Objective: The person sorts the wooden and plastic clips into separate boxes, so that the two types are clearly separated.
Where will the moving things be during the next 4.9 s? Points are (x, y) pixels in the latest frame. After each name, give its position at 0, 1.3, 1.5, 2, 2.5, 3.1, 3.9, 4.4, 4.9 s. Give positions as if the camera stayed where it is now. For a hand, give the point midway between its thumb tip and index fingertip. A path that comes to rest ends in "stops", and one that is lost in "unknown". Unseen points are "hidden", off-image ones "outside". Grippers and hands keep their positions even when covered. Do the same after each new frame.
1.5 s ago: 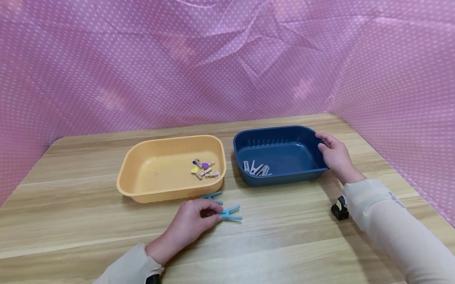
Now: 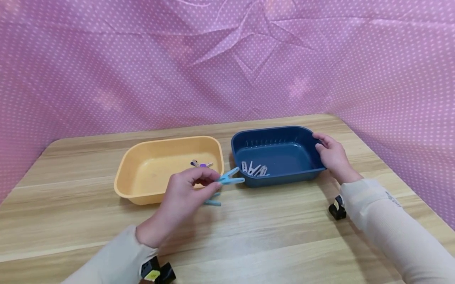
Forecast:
light blue plastic clip: (229, 178) (251, 149) (253, 150) (258, 155) (258, 160) (259, 168) stops
left hand: (218, 182) (241, 152) (245, 152) (251, 156) (251, 160) (247, 160) (220, 196) (207, 202) (206, 204)

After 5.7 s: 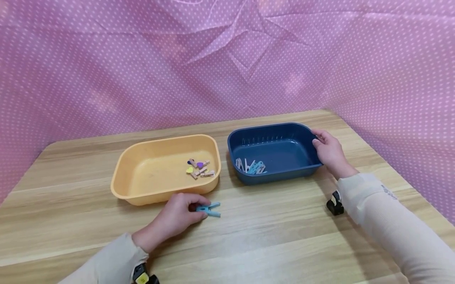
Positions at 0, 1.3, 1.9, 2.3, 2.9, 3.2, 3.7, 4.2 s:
light blue plastic clip: (208, 210) (216, 191) (225, 173) (236, 167) (245, 154) (250, 150) (250, 146) (245, 165)
left hand: (207, 210) (214, 193) (221, 176) (232, 169) (243, 154) (248, 149) (248, 145) unknown

